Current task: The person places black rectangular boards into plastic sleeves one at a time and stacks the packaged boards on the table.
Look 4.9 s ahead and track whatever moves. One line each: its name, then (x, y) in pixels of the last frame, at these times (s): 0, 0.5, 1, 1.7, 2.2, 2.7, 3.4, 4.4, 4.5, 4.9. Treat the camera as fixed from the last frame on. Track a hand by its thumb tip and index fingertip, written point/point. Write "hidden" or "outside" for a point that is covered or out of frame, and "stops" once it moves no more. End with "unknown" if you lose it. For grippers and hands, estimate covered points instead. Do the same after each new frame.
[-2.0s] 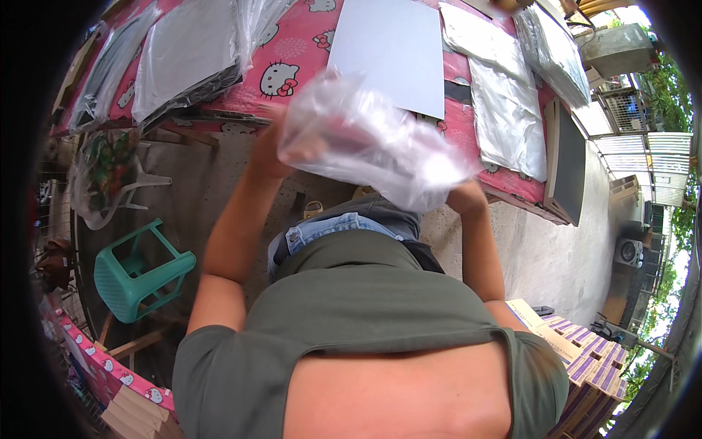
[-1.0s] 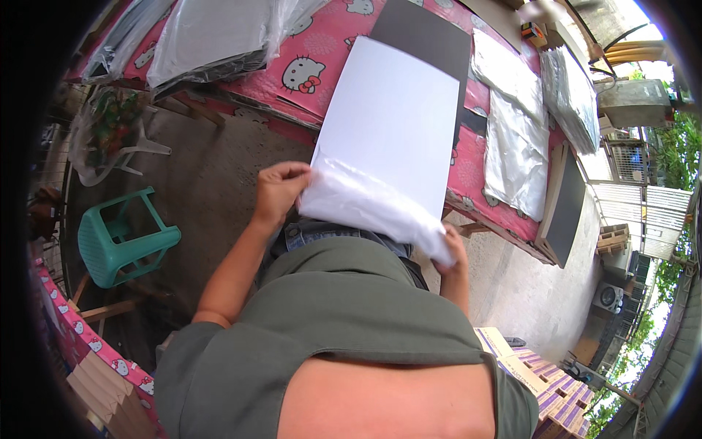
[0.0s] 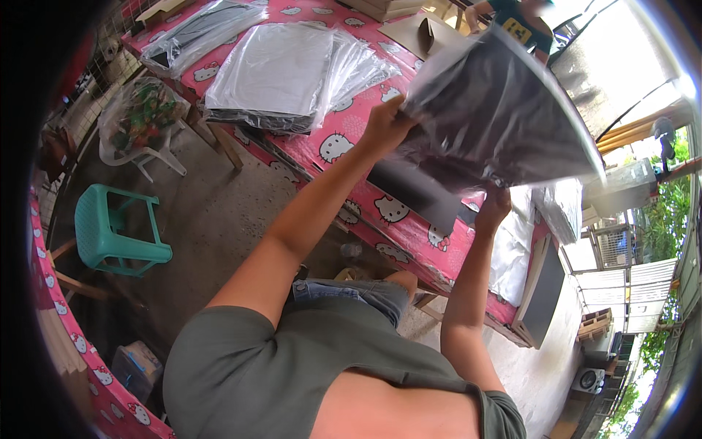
black and white board: (488, 126) (474, 128) (479, 131) (399, 220) (407, 225) (413, 227) (315, 48) (290, 78) stops
clear plastic sleeve: (496, 115) (474, 125) (478, 131) (401, 210) (411, 217) (412, 228) (315, 48) (290, 78) stops
left hand: (417, 118)/(411, 105) (471, 40)/(460, 27) (432, 112)/(422, 103) (323, 242)/(324, 242) (346, 220)/(337, 195) (311, 260)/(310, 251) (267, 79)/(268, 87) (259, 132)/(243, 134) (269, 140)/(251, 139) (291, 164)/(281, 155)
right hand: (489, 186)/(491, 179) (544, 176)/(554, 163) (502, 182)/(501, 180) (415, 297)/(415, 291) (422, 310)/(423, 309) (425, 318)/(426, 318) (462, 268)/(462, 267) (468, 280)/(470, 282) (484, 278)/(484, 283) (490, 254)/(491, 254)

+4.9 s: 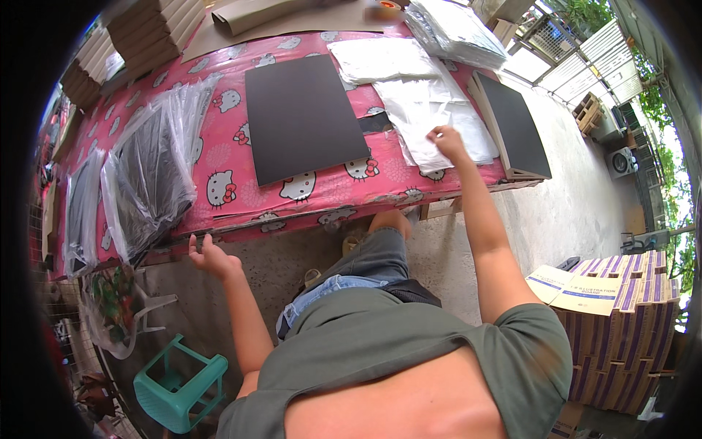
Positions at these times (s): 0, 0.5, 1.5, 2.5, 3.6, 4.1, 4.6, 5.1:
black and white board: (304, 116) (304, 116) (304, 116) (304, 116) (304, 116) (304, 116) (304, 116) (301, 142)
clear plastic sleeve: (428, 119) (378, 132) (285, 181) (305, 203) (312, 210) (296, 217) (322, 172) (316, 208)
left hand: (205, 235)/(194, 235) (328, 197)/(308, 157) (201, 189)/(208, 184) (267, 183)/(271, 179) (177, 228)/(207, 183) (220, 221)/(238, 207) (265, 174)/(265, 175) (261, 211)/(259, 208)
right hand: (428, 136)/(429, 135) (362, 170)/(353, 167) (464, 186)/(469, 185) (336, 176)/(337, 178) (377, 231)/(356, 229) (370, 212)/(357, 211) (381, 150)/(378, 144) (383, 196)/(378, 188)

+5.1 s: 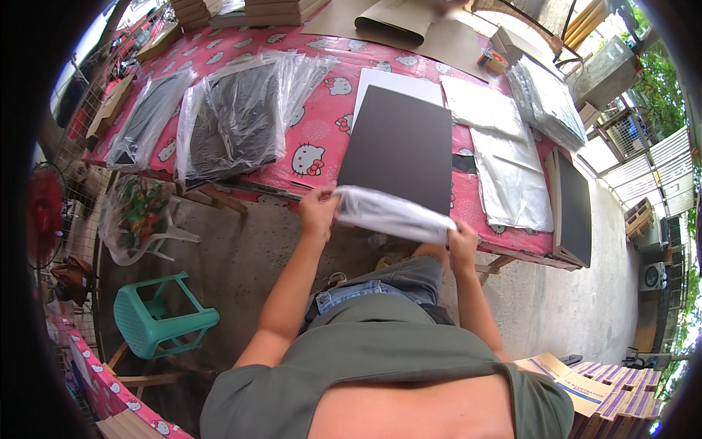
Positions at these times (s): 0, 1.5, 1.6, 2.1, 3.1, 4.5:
black and white board: (399, 151) (424, 70) (420, 77) (384, 192) (423, 95) (401, 173)
clear plastic sleeve: (393, 214) (432, 55) (425, 64) (391, 161) (432, 74) (401, 172)
left hand: (338, 196)/(336, 192) (351, 61)/(336, 55) (359, 59)/(351, 53) (333, 178)/(322, 157) outside (348, 220)/(359, 212)
right hand: (449, 229)/(446, 220) (507, 76)/(508, 69) (499, 97)/(496, 92) (453, 181)/(456, 176) (551, 71)/(547, 73) (448, 231)/(442, 209)

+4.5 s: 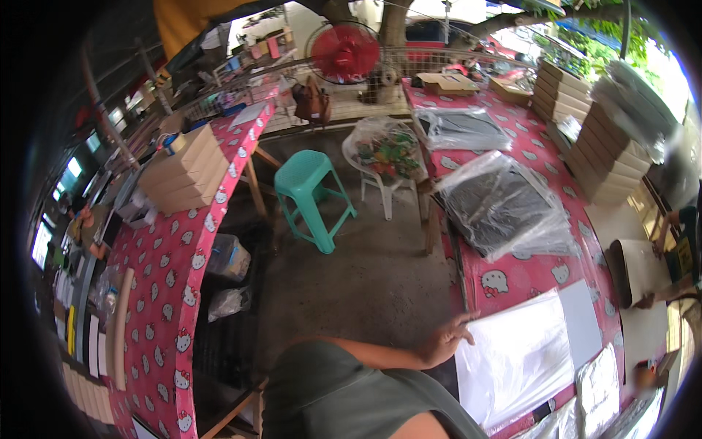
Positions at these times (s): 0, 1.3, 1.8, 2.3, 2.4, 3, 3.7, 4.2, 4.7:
black and white board: (513, 360) (512, 205) stops
clear plastic sleeve: (513, 360) (512, 205) stops
left hand: (462, 331)/(472, 336) (434, 201)/(421, 194) (389, 430)/(392, 422) outside outside outside outside outside unknown
right hand: (475, 418)/(493, 405) (449, 329)/(484, 319) outside outside outside outside unknown

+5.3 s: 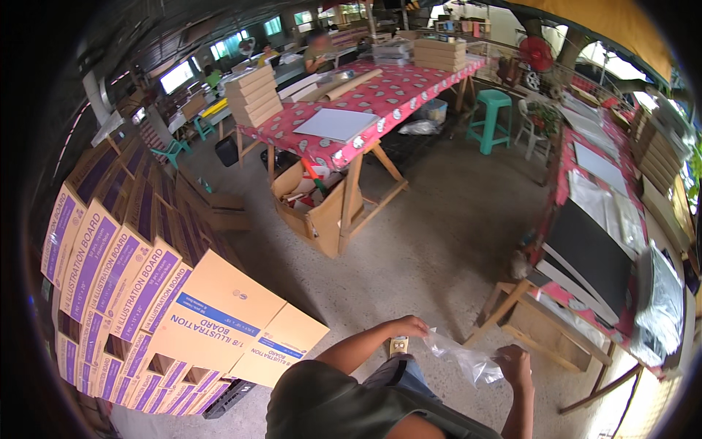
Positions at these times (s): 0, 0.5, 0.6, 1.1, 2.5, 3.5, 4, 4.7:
clear plastic sleeve: (466, 358) (390, 271) (389, 260) (417, 183) (539, 146) (567, 134) (573, 127) (573, 128)
left hand: (425, 334)/(426, 332) (408, 237)/(410, 241) (412, 224)/(416, 229) (424, 167)/(427, 160) (534, 128)/(535, 128) (577, 118)/(574, 123) (585, 122)/(586, 124) (585, 124)/(580, 126)
right hand: (496, 358)/(500, 350) (399, 241)/(400, 220) (405, 227)/(404, 216) (439, 162)/(443, 161) (573, 148)/(576, 152) (589, 144)/(590, 147) (584, 135)/(582, 137) (589, 137)/(589, 137)

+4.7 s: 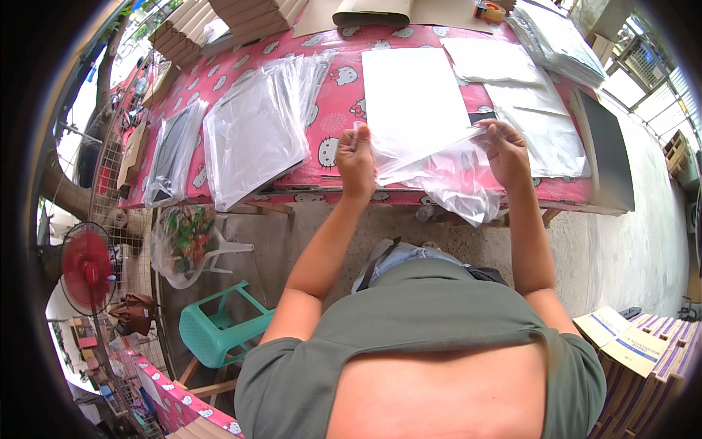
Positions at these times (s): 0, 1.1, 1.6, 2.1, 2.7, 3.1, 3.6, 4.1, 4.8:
black and white board: (415, 104) (415, 104) (415, 104) (411, 102) (424, 148) (396, 38) (397, 28) (414, 127) (408, 155)
clear plastic sleeve: (439, 170) (415, 165) (429, 171) (424, 146) (444, 177) (393, 1) (395, 12) (406, 105) (403, 146)
left hand: (361, 125)/(364, 142) (343, 140)/(365, 128) (379, 154)/(391, 156) (374, 140)/(371, 145) (362, 175)/(361, 154) (325, 18)/(327, 14) (346, 58)/(340, 56) (379, 142)/(354, 124) (356, 221)/(348, 199)
right hand: (490, 126)/(483, 123) (479, 157)/(467, 156) (492, 175)/(484, 171) (478, 141)/(480, 140) (532, 156)/(523, 144) (477, 15)/(474, 4) (451, 39)/(447, 37) (472, 124)/(476, 112) (476, 193)/(483, 159)

